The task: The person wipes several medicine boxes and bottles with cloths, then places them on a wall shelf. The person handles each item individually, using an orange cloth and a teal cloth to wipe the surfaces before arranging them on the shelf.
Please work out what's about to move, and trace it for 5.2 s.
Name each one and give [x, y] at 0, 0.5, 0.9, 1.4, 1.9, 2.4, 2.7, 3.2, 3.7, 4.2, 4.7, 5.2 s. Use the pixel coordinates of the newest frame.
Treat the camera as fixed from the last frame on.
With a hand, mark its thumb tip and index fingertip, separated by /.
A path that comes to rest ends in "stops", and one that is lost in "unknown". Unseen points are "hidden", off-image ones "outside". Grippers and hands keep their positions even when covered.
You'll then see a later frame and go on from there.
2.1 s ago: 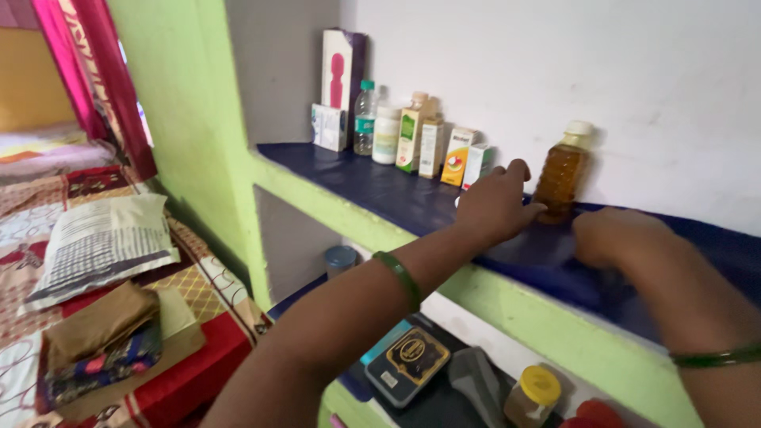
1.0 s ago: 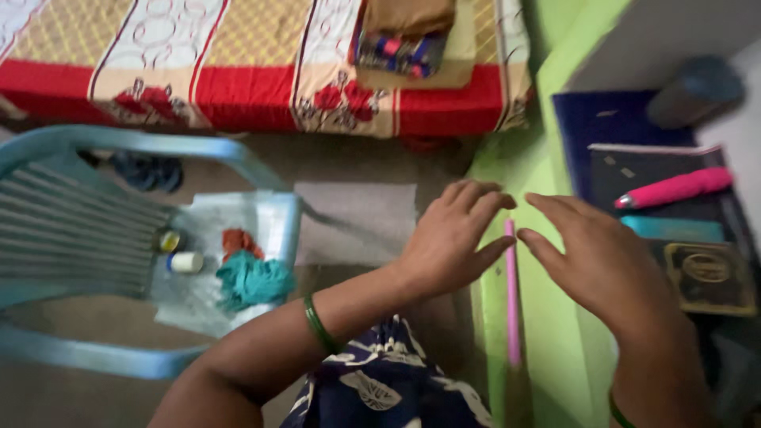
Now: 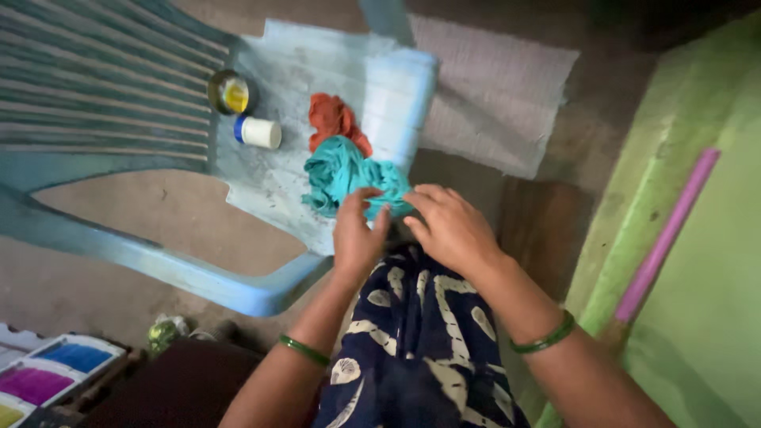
white jar with blue lid: [258, 132] [258, 132] [270, 140] [326, 113] [341, 127] [355, 141] [373, 148] [416, 177] [422, 182] [418, 185] [391, 164] [387, 172]
orange cloth: [334, 121] [334, 121] [334, 121] [361, 121] [347, 126] [410, 118] [404, 139] [443, 205] [448, 213] [445, 211] [433, 163] [398, 159]
left hand: [386, 211]/[376, 197] [257, 140]/[249, 159] [267, 126]/[261, 131] [352, 135]/[319, 106] [387, 157]/[374, 133] [382, 167]/[359, 129] [394, 170]/[375, 140] [424, 183]/[415, 170] [430, 184]/[419, 166] [422, 187]/[412, 172] [393, 179]/[382, 156] [371, 173]/[395, 169]
right hand: [410, 222]/[409, 196] [343, 208]/[328, 175] [340, 225]/[344, 208] [360, 122]/[354, 109] [351, 122]/[355, 110] [406, 100]/[403, 90] [399, 149]/[400, 130] [440, 169]/[419, 171] [453, 173]/[430, 181] [447, 177]/[428, 181] [446, 147]/[432, 140] [402, 183]/[409, 156]

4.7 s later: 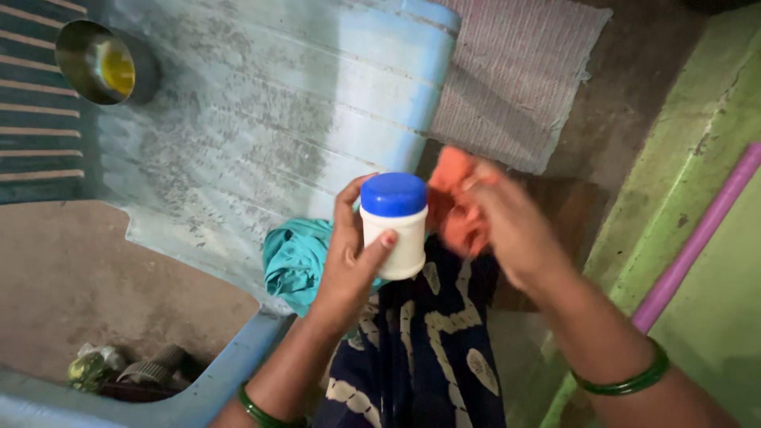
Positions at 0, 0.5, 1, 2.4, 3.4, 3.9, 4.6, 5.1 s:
white jar with blue lid: [394, 226] [384, 232] [390, 225] [384, 238] [399, 275] [373, 242] [410, 258] [414, 289]
orange cloth: [457, 202] [405, 211] [427, 187] [415, 233] [419, 268] [465, 203] [453, 229] [465, 336]
left hand: [392, 234]/[369, 185] [353, 216]/[388, 199] [325, 208]/[376, 178] [385, 222]/[370, 205] [401, 266]/[389, 241] [330, 217]/[342, 224] [394, 238]/[385, 216] [399, 268]/[393, 237]
right hand: [477, 175]/[450, 158] [412, 252]/[422, 200] [452, 187]/[432, 169] [394, 288]/[408, 210] [409, 326]/[407, 281] [468, 205]/[453, 167] [460, 232]/[439, 227] [466, 231]/[416, 264]

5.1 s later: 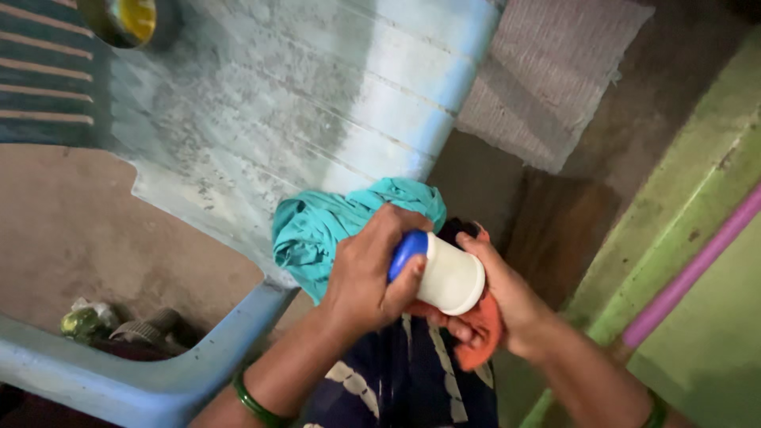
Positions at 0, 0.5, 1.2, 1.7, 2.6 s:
white jar with blue lid: [438, 272] [399, 242] [422, 255] [413, 254] [440, 282]
orange cloth: [479, 326] [427, 239] [477, 217] [441, 265] [459, 313]
left hand: [425, 249]/[420, 217] [407, 224]/[401, 220] [381, 223]/[391, 219] [415, 236]/[403, 226] [391, 223]/[429, 223]
right hand: [492, 219]/[435, 248] [408, 293]/[427, 228] [471, 197]/[450, 189] [432, 300]/[425, 236] [466, 234]/[414, 241]

